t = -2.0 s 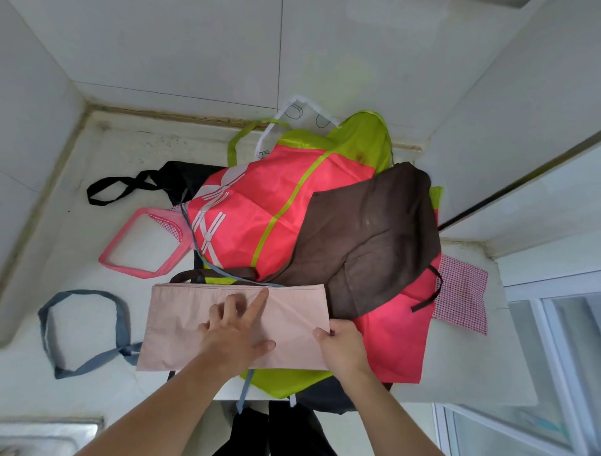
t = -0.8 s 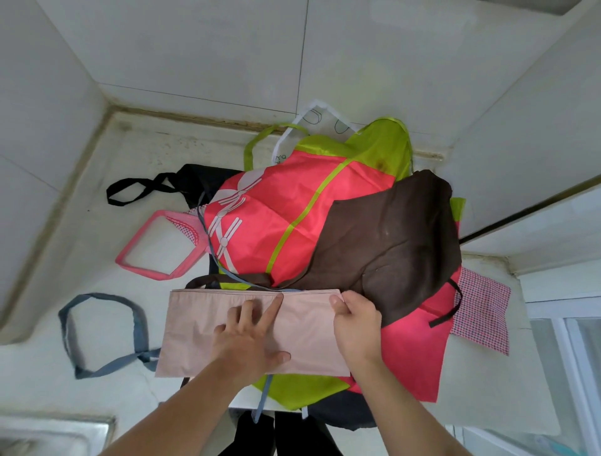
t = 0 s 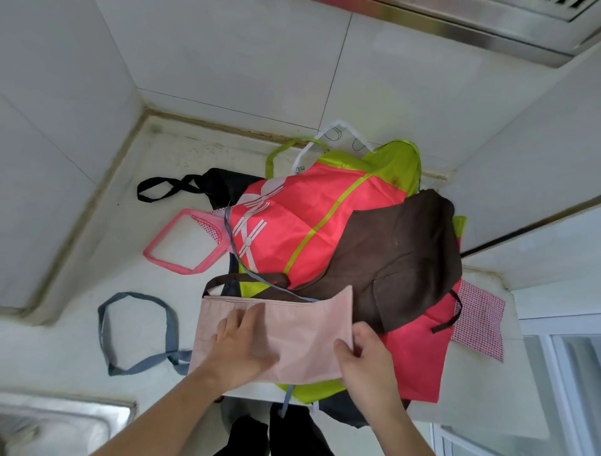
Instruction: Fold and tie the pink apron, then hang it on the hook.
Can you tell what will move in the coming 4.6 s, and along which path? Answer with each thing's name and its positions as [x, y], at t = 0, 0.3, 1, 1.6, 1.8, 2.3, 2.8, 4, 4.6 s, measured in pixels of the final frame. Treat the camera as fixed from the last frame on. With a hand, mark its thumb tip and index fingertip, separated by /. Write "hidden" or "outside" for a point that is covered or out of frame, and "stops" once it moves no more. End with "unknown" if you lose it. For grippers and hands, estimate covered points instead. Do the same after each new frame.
pink apron with blue straps: [274, 338] [254, 326] [258, 337] [234, 339] [239, 335] [235, 334] [239, 338] [254, 348] [245, 351]
left hand: [280, 356]/[262, 305] [227, 300]/[248, 317] [281, 341]/[287, 336] [211, 326]/[225, 330] [208, 305]/[224, 328] [200, 347]/[212, 316] [240, 372]/[228, 294] [248, 329]/[254, 313] [243, 319]/[247, 314]
right hand: [340, 345]/[343, 349] [243, 343]/[248, 343] [321, 352]/[321, 358] [236, 349]/[232, 335] [205, 358]/[212, 336] [242, 370]/[232, 334] [273, 351]/[282, 317] [290, 368]/[287, 366] [274, 371]/[272, 358]

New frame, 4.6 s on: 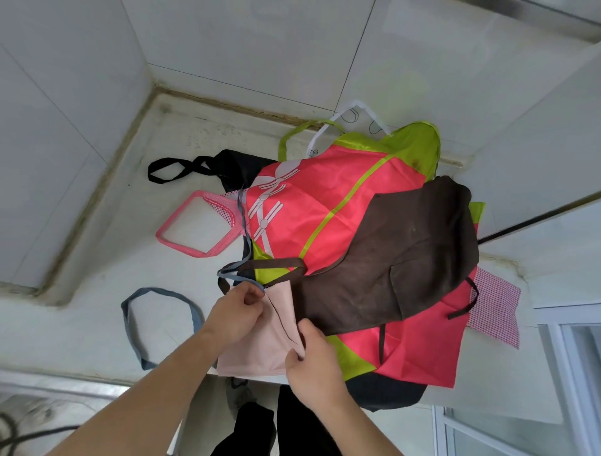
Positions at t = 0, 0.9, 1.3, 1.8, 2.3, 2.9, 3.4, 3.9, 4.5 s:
pink apron with blue straps: [263, 334] [244, 324] [243, 316] [245, 320] [245, 319] [303, 329] [406, 367] outside outside
left hand: [260, 302]/[264, 297] [244, 289]/[250, 285] [229, 286]/[230, 277] [244, 344]/[244, 303] [242, 318]/[221, 292] [304, 320]/[312, 325] [399, 369]/[411, 330] outside outside/[597, 422]
right hand: [293, 353]/[291, 340] [238, 391]/[229, 360] [220, 388]/[226, 340] [262, 323]/[265, 303] [264, 314]/[270, 311] [330, 330]/[316, 318] [439, 370]/[414, 331] outside/[556, 412] outside

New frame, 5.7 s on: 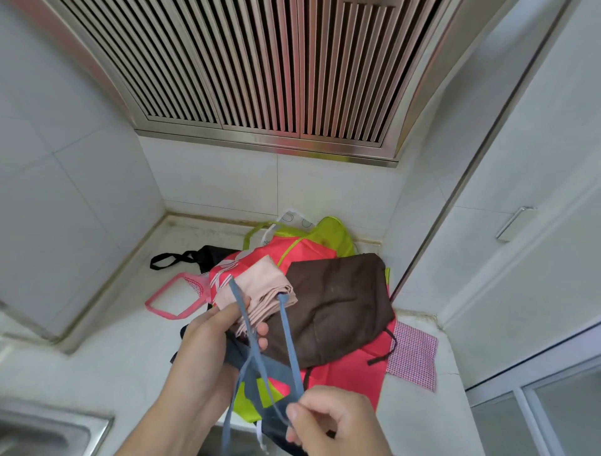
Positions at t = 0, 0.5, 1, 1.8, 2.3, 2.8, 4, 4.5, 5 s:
pink apron with blue straps: [255, 293] [245, 289] [329, 392] [319, 361] [326, 353] [285, 293] [289, 315] [314, 348] [283, 384]
left hand: [250, 300]/[257, 309] [243, 296]/[252, 296] [310, 377]/[316, 372] [312, 356]/[320, 345] [330, 342]/[333, 331] [284, 292]/[285, 285] [283, 317]/[291, 313] [315, 368]/[322, 354] [293, 370]/[309, 345]

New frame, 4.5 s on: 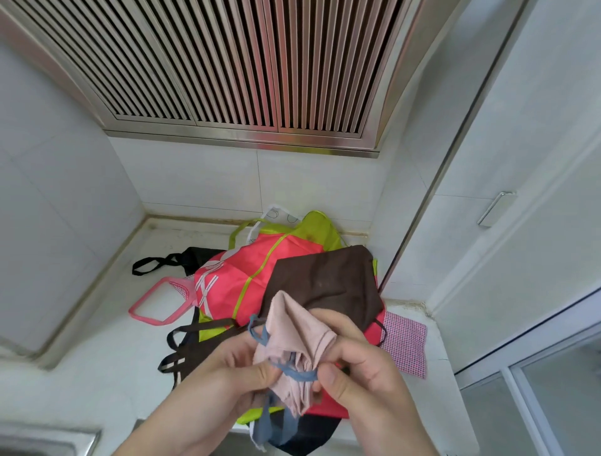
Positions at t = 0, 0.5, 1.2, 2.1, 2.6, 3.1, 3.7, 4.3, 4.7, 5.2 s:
pink apron with blue straps: [293, 352] [263, 391] [274, 428] [291, 428] [289, 439] [280, 435] [289, 427] [307, 400] [295, 377] [292, 367]
left hand: [294, 373]/[302, 356] [275, 374]/[291, 347] [282, 371]/[289, 387] [290, 376]/[295, 388] [310, 383]/[314, 401] [310, 382]/[312, 397] [310, 385]/[320, 393] [303, 346]/[298, 360] [292, 322]/[296, 345] [290, 310]/[295, 328]
right hand: [311, 364]/[309, 379] [285, 424]/[295, 441] [279, 429]/[288, 418] [312, 394]/[324, 396] [304, 403]/[316, 409] [297, 387]/[315, 397] [290, 375]/[309, 364] [275, 332]/[297, 323] [297, 331]/[316, 333] [288, 330]/[294, 345]

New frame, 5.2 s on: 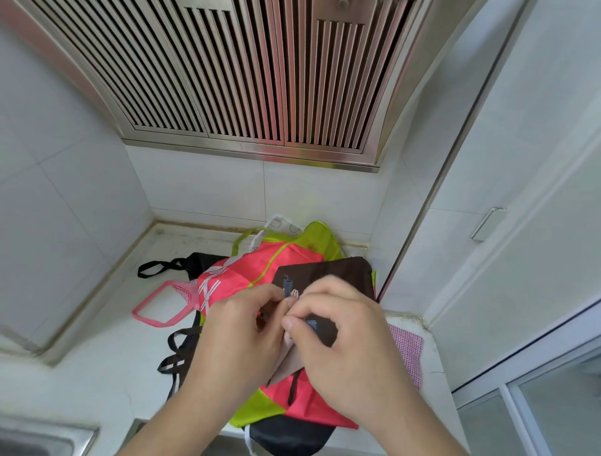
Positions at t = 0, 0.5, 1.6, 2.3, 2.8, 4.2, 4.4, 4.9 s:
pink apron with blue straps: [289, 355] [287, 355] [298, 367] [300, 366] [303, 367] [306, 330] [325, 331] [319, 339]
left hand: [290, 305]/[294, 321] [297, 305]/[295, 328] [296, 312]/[304, 325] [300, 324]/[313, 333] [312, 318]/[321, 325] [285, 303]/[290, 306] [305, 305]/[305, 314] [315, 291]/[310, 311]
right hand: [287, 321]/[292, 335] [291, 345]/[300, 345] [300, 338]/[314, 337] [304, 337]/[307, 327] [315, 329]/[317, 345] [359, 314]/[362, 333] [369, 308]/[371, 321] [344, 294]/[348, 299]

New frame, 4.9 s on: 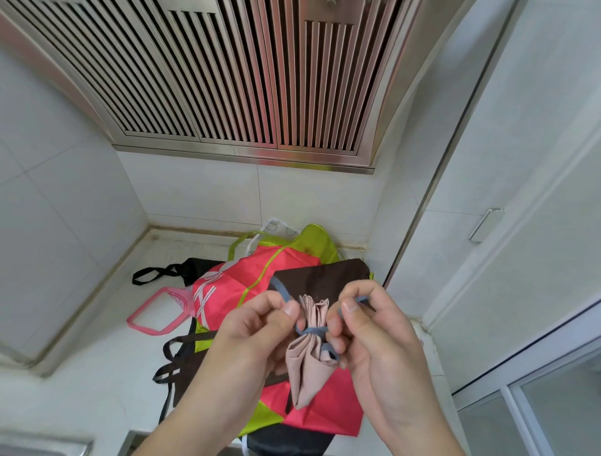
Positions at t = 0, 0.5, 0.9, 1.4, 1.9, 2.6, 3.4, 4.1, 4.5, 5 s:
pink apron with blue straps: [310, 354] [320, 359] [314, 354] [304, 355] [306, 366] [312, 363] [313, 342] [323, 344] [322, 360] [328, 363]
left hand: [304, 303]/[300, 323] [319, 324]/[323, 325] [307, 311]/[314, 306] [311, 311]/[312, 303] [314, 325]/[317, 321] [310, 327]/[317, 314] [299, 309]/[313, 317] [297, 310]/[311, 315] [316, 314]/[328, 318] [322, 327]/[324, 323]
right hand: [335, 305]/[340, 310] [329, 294]/[327, 317] [327, 304]/[322, 306] [314, 318]/[304, 317] [313, 330]/[309, 333] [314, 324]/[310, 328] [338, 310]/[318, 287] [344, 311]/[337, 318] [324, 314]/[319, 308] [338, 314]/[334, 315]

